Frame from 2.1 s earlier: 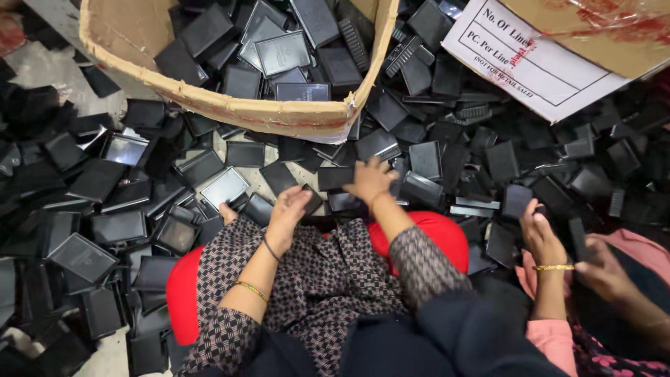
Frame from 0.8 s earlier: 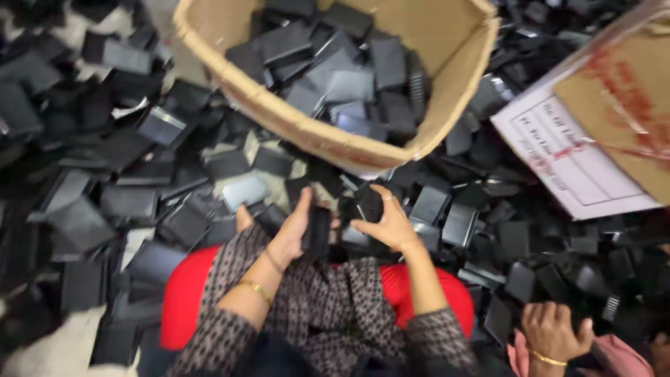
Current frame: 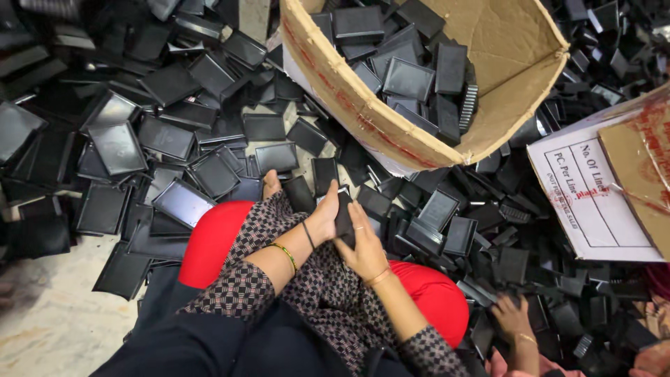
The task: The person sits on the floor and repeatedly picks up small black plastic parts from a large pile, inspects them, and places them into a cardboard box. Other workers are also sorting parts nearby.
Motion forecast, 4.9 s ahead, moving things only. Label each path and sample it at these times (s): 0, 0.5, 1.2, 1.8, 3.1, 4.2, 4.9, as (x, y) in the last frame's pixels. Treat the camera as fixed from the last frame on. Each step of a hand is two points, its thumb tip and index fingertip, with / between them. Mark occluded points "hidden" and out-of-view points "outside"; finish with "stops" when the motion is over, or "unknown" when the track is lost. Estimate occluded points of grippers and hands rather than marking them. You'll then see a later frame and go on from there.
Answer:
black plastic case: (344, 218) (497, 92) hidden hidden hidden hidden hidden
black plastic case: hidden hidden (329, 217) (370, 225) (366, 225) (361, 222) (360, 222)
left hand: (338, 177)/(354, 193) (294, 142)/(313, 146) (161, 315)/(167, 296) (150, 204)/(129, 179) (209, 245)/(201, 216) (222, 237)/(226, 214) (209, 155)/(202, 118)
right hand: (337, 238)/(355, 203) (480, 99)/(504, 75) (336, 235)/(336, 222) (372, 221)/(381, 216) (368, 225)/(378, 220) (362, 225)/(372, 218) (360, 225)/(370, 219)

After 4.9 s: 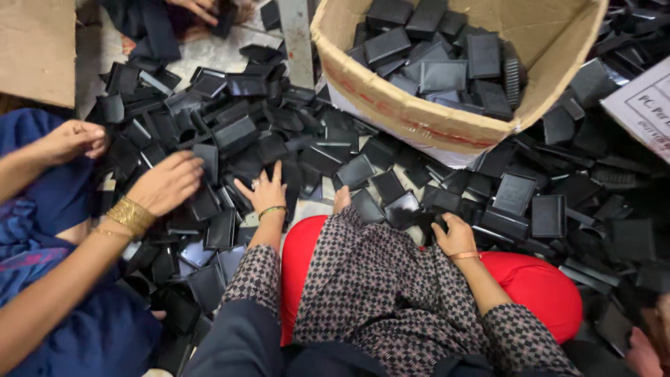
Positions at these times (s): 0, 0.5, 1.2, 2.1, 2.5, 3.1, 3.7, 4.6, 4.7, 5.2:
black plastic case: (431, 220) (436, 216) (391, 204) (395, 198) (389, 205) hidden hidden hidden hidden hidden
left hand: (286, 185)/(277, 156) (289, 192)/(281, 176) (388, 176)/(389, 172) (369, 165)/(405, 169) (361, 168)/(385, 183) (347, 157)/(371, 170) (390, 170)/(400, 168) (381, 160)/(396, 168) (356, 155)/(384, 161) (382, 166)/(380, 155)
right hand: (432, 222)/(440, 215) (438, 214)/(446, 209) (493, 178)/(539, 178) (411, 196)/(425, 188) (385, 232)/(400, 199) (512, 76)/(542, 50) (408, 204)/(407, 201) (389, 198)/(403, 181) (393, 190)/(405, 173) (383, 194)/(393, 172)

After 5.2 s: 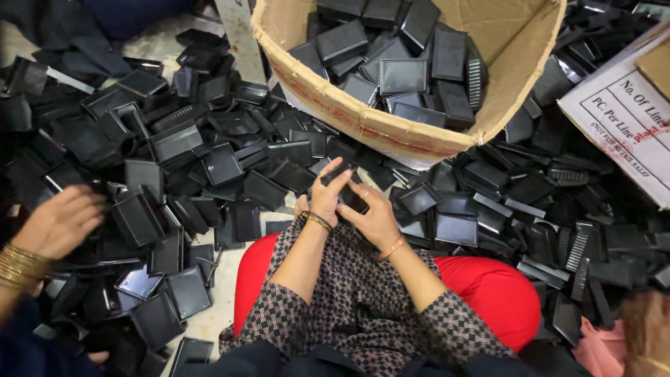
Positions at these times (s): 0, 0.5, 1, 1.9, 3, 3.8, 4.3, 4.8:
black plastic case: (348, 193) (405, 93) (391, 38) stops
black plastic case: hidden hidden (383, 217) (345, 194) (371, 139) (403, 66) (424, 16) (424, 16)
black plastic case: hidden hidden hidden hidden hidden (357, 203) (344, 214) (358, 190)
left hand: (342, 173)/(340, 160) (292, 158)/(316, 145) (340, 172)/(342, 179) (343, 167)/(350, 168) (298, 159)/(326, 147) (352, 179)/(362, 192) (350, 179)/(354, 190) (337, 165)/(361, 175)
right hand: (344, 206)/(353, 182) (421, 122)/(450, 93) (369, 235)/(378, 233) (346, 205)/(360, 193) (389, 165)/(414, 151) (351, 221)/(358, 220) (394, 197)/(409, 178) (360, 199)/(374, 175)

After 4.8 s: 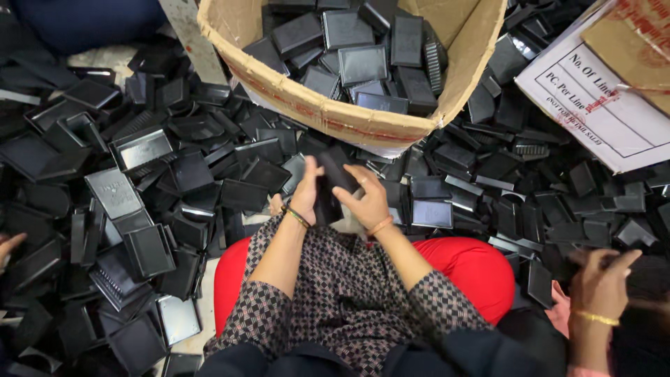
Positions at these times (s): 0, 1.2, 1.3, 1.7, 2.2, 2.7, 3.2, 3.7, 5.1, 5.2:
black plastic case: (333, 183) (346, 59) (346, 59) (346, 59) (346, 59) (346, 59) (346, 59) (346, 59) hidden hidden
black plastic case: hidden hidden hidden (341, 193) (322, 196) (337, 198) (333, 196) (328, 203) (377, 51) (377, 51)
left hand: (309, 160)/(335, 168) (285, 159)/(307, 170) (300, 160)/(315, 172) (343, 193)/(340, 178) (318, 177)/(320, 165) (306, 165)/(339, 173) (292, 161)/(326, 165) (298, 164)/(330, 175) (345, 184)/(331, 170) (329, 174)/(315, 158)
right hand: (335, 192)/(346, 167) (424, 135)/(428, 140) (397, 192)/(411, 195) (346, 214)/(348, 207) (431, 162)/(441, 146) (344, 198)/(354, 179) (337, 218)/(340, 192) (332, 225)/(334, 200) (349, 211)/(350, 207) (343, 200)/(343, 200)

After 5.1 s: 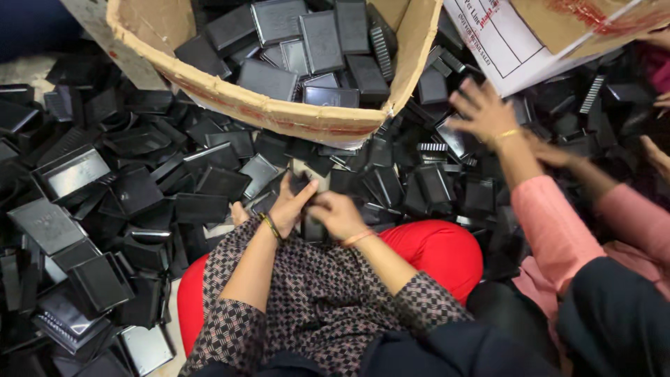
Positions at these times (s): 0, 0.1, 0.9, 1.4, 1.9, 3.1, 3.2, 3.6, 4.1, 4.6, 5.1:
black plastic case: (306, 204) (306, 210) (306, 191) (293, 203) (270, 189) (343, 56) stops
black plastic case: hidden hidden hidden hidden hidden (297, 201) (301, 202) (310, 180) (293, 188) (292, 202) (298, 123)
left hand: (309, 182)/(293, 169) (290, 174)/(274, 159) (279, 164)/(301, 170) (254, 165)/(287, 179) (213, 175)/(251, 169) (282, 170)/(305, 170) (295, 173)/(304, 167) (296, 174)/(311, 178) (257, 162)/(285, 159) (258, 162)/(281, 185) (252, 165)/(275, 175)
right hand: (316, 209)/(317, 205) (308, 200)/(308, 199) (305, 203)/(315, 178) (291, 227)/(292, 200) (292, 212)/(300, 184) (362, 155)/(365, 157) (378, 143)/(392, 140) (335, 188)/(333, 183) (292, 209)/(296, 186) (297, 224)/(304, 206) (436, 55)/(459, 35)

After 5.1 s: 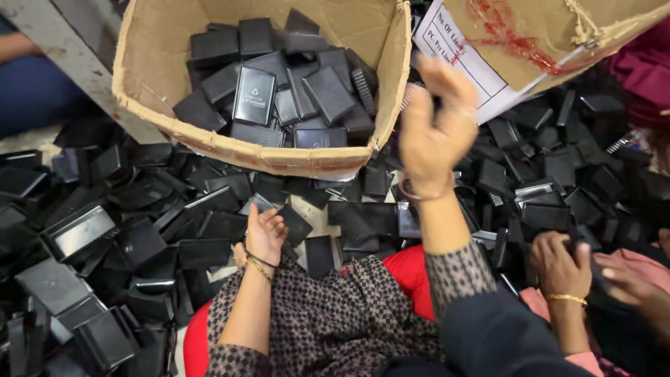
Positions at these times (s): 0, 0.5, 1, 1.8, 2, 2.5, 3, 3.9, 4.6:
open brown cardboard box: (267, 84) (267, 84) (267, 84) (267, 84) (267, 84) (267, 84) (267, 84) (271, 75) (248, 61)
black plastic case: (294, 161) (294, 70) (294, 70) (294, 70) (294, 70) (294, 70) (294, 70) (294, 70) hidden
black plastic case: hidden (296, 223) (298, 227) (300, 231) (295, 230) (297, 227) (292, 228) (299, 43) hidden
left hand: (253, 204)/(275, 211) (278, 208)/(285, 214) (293, 210)/(297, 213) (263, 201)/(300, 207) (259, 202)/(293, 207) (262, 204)/(293, 200) (249, 208)/(281, 208) (253, 199)/(279, 205) (332, 176)/(306, 139)
right hand: (414, 94)/(431, 76) (358, 189)/(391, 166) (371, 192)/(377, 180) (303, 246)/(305, 221) (305, 244)/(305, 223) (306, 247)/(303, 225) (302, 246)/(309, 225) (308, 176)/(313, 153) (419, 84)/(429, 79)

